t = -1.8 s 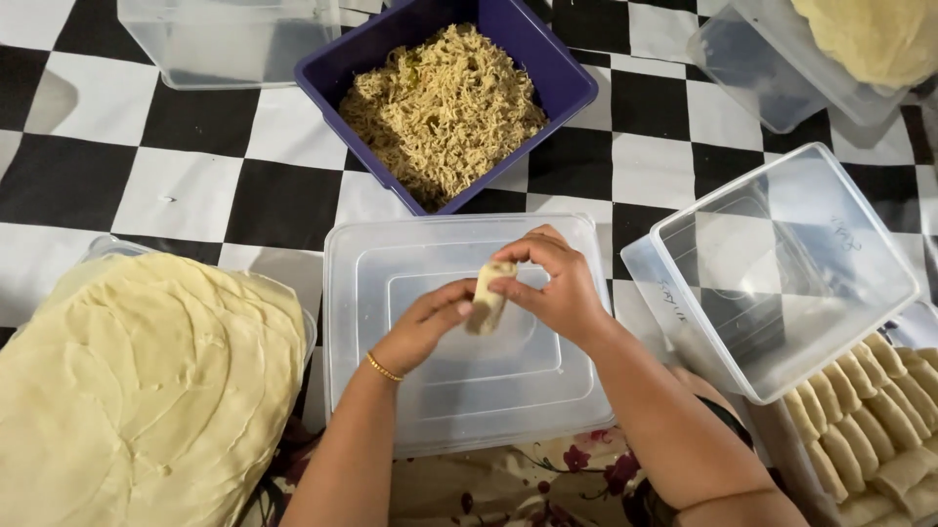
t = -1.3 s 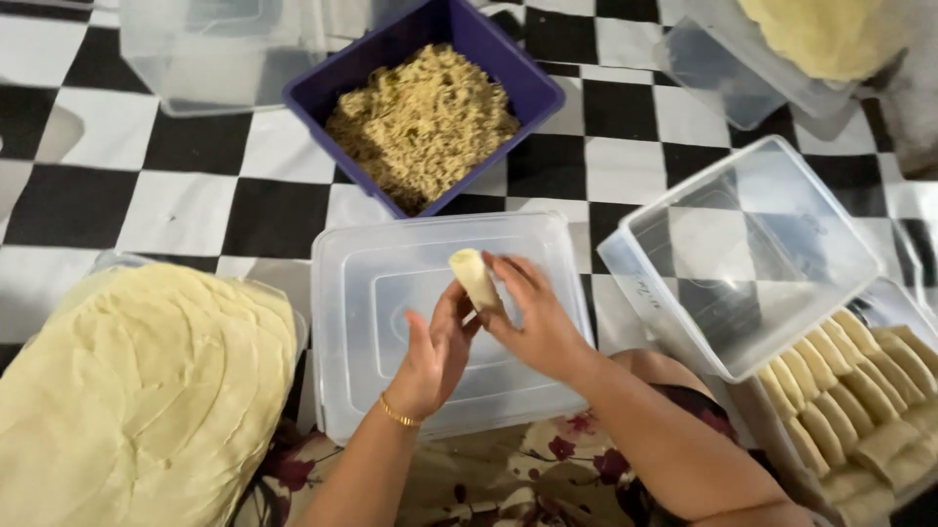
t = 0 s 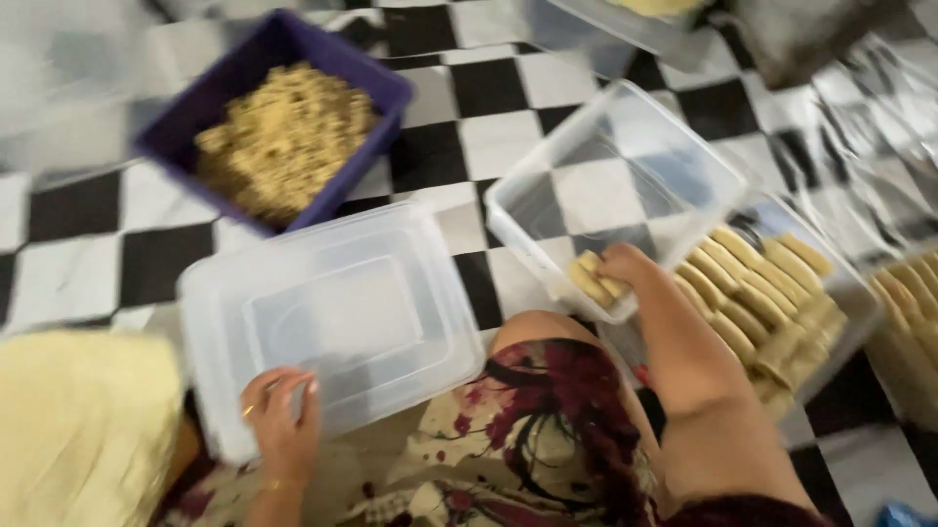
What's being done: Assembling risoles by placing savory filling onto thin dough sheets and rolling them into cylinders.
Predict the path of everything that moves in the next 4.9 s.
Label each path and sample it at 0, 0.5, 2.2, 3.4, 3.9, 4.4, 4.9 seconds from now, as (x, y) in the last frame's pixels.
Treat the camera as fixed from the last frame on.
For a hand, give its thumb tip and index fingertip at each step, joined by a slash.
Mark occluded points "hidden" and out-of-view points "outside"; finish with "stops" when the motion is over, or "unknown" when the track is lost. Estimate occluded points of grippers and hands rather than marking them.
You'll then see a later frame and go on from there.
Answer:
thin dough sheet with a small tail: hidden hidden outside outside (8, 459) (337, 456) (371, 411)
left hand: (315, 389)/(311, 379) (123, 468)/(82, 459) outside outside outside (274, 458)/(273, 451) (292, 411)/(299, 399)
right hand: (597, 276)/(605, 270) (527, 286)/(526, 259) (493, 299)/(492, 290) (489, 300)/(490, 291) (459, 304)/(457, 287) (326, 451)/(318, 436) (364, 384)/(376, 382)

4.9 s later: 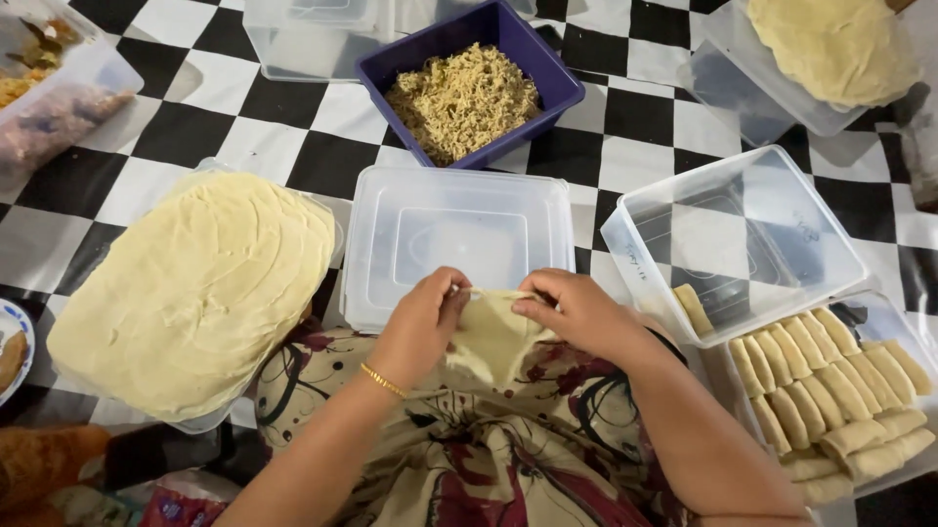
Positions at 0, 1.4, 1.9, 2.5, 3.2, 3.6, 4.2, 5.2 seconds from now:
thin dough sheet with a small tail: (495, 334) (490, 270) stops
portion of shredded savory filling: hidden hidden hidden (511, 94) (482, 270) (486, 275) stops
left hand: (462, 295)/(467, 291) (455, 220)/(447, 200) (439, 209)/(435, 192) (435, 213)/(433, 200) (440, 225)/(441, 214) (483, 283)/(478, 252) (468, 267)/(465, 257) (477, 301)/(474, 270)
right hand: (522, 299)/(525, 304) (535, 184)/(531, 177) (495, 97)/(480, 77) (503, 87)/(505, 80) (487, 276)/(476, 257) (509, 284)/(506, 270) (504, 202)/(506, 188) (504, 277)/(505, 263)

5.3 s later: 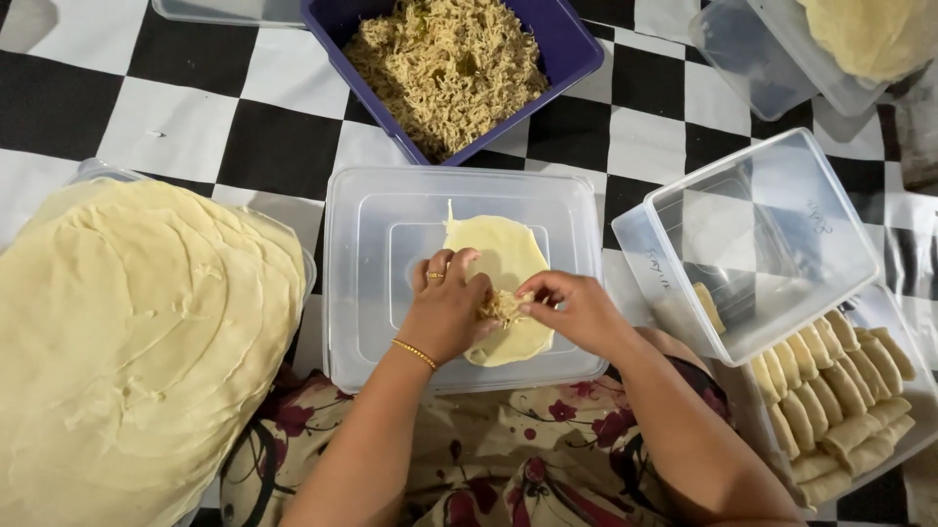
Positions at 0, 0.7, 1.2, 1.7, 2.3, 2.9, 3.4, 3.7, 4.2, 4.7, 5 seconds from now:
portion of shredded savory filling: (501, 307) (505, 311) (501, 308) (503, 312) (496, 312) (505, 312) (517, 311) (521, 311) (517, 316) (506, 319) (496, 313)
left hand: (491, 327)/(483, 292) (496, 312)/(496, 298) (483, 327)/(472, 289) (489, 321)/(476, 294) (485, 327)/(483, 296) (490, 322)/(479, 299) (510, 323)/(505, 308) (506, 322)/(502, 308) (508, 315)/(504, 293) (508, 312)/(487, 296) (462, 342)/(452, 335)
right hand: (525, 312)/(522, 295) (520, 257)/(519, 245) (500, 239)/(494, 218) (509, 326)/(502, 301) (519, 317)/(513, 310) (511, 326)/(504, 299) (533, 322)/(533, 306) (550, 303)/(548, 303) (535, 312)/(538, 315) (535, 203)/(534, 191) (497, 210)/(493, 182)

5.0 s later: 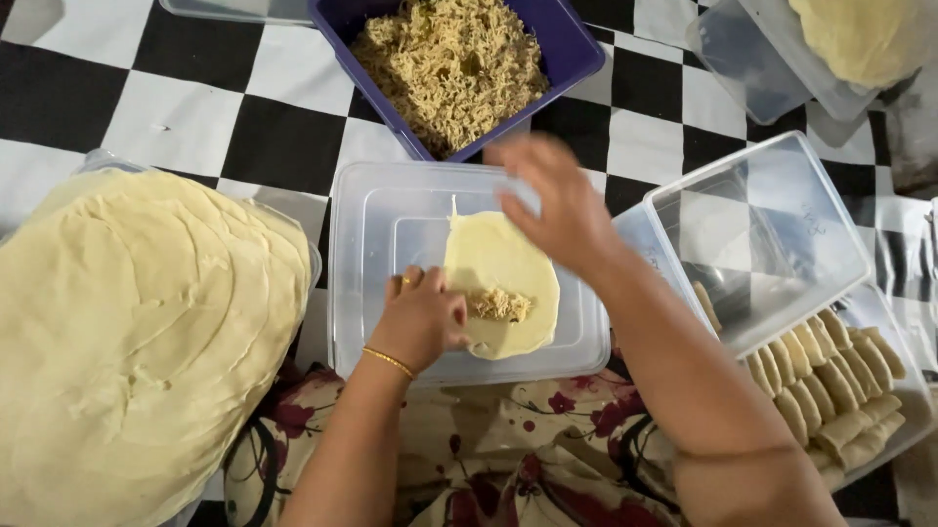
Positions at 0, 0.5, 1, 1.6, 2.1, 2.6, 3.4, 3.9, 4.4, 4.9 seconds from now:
thin dough sheet with a small tail: (501, 285) (495, 273) (498, 264) (497, 265) (503, 265) (500, 261) (496, 263) (498, 261) (497, 260) (499, 247)
left hand: (464, 331)/(453, 324) (467, 314)/(455, 317) (459, 286)/(456, 285) (441, 319)/(432, 310) (474, 311)/(479, 309) (488, 330)/(487, 302) (486, 330)/(494, 289) (497, 337)/(510, 296) (481, 320)/(482, 296) (484, 273)/(474, 256)
right hand: (502, 198)/(500, 170) (533, 327)/(536, 325) (493, 314)/(487, 294) (485, 318)/(473, 305) (556, 320)/(552, 303) (525, 306)/(519, 304) (525, 267)/(532, 261) (525, 256)/(528, 247) (503, 315)/(508, 292) (518, 271)/(518, 264)

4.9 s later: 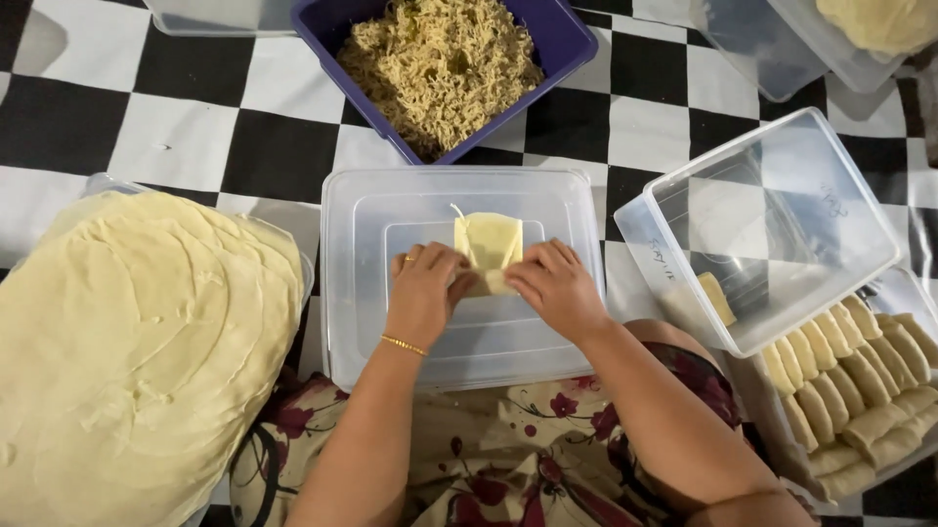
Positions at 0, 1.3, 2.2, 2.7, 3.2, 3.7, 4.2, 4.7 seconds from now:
thin dough sheet with a small tail: (488, 256) (487, 224) (491, 245) (532, 246) (726, 273) (701, 296) (704, 298) (708, 301)
left hand: (476, 282)/(465, 266) (470, 231)/(474, 219) (419, 221)/(497, 217) (445, 244)/(516, 215) (496, 274)/(496, 251) (491, 277)/(497, 262) (321, 325)/(299, 298) (71, 260)/(52, 235)
right hand: (508, 280)/(508, 272) (514, 224)/(507, 219) (481, 319)/(488, 220) (534, 259)/(530, 220) (720, 273)/(732, 273) (698, 298)/(699, 289) (681, 290)/(687, 261) (622, 311)/(625, 293)

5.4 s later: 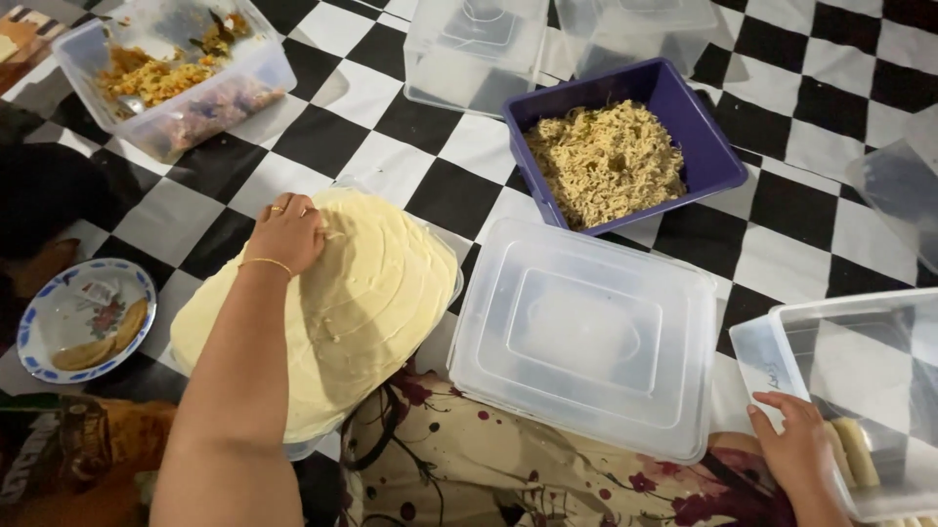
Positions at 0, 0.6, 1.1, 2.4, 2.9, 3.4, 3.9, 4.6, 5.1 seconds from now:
thin round dough sheet: (337, 271) (278, 293) (345, 463) (646, 313) (615, 331) stops
portion of shredded savory filling: hidden hidden hidden hidden hidden hidden (605, 173) (648, 242) (620, 340)
left hand: (317, 236)/(316, 233) (255, 315)/(255, 303) (337, 392)/(329, 388) (615, 343)/(608, 343) (583, 430)/(584, 382) (606, 303)/(609, 282) (598, 291)/(600, 277) (584, 292)/(582, 281) (605, 344)/(603, 318)
right hand: (754, 415)/(756, 403) (754, 413)/(755, 402) (698, 415)/(698, 387) (672, 351)/(666, 347) (661, 388)/(646, 370) (624, 209)/(618, 199) (605, 184)/(605, 174) (657, 247)/(661, 237) (627, 354)/(624, 329)

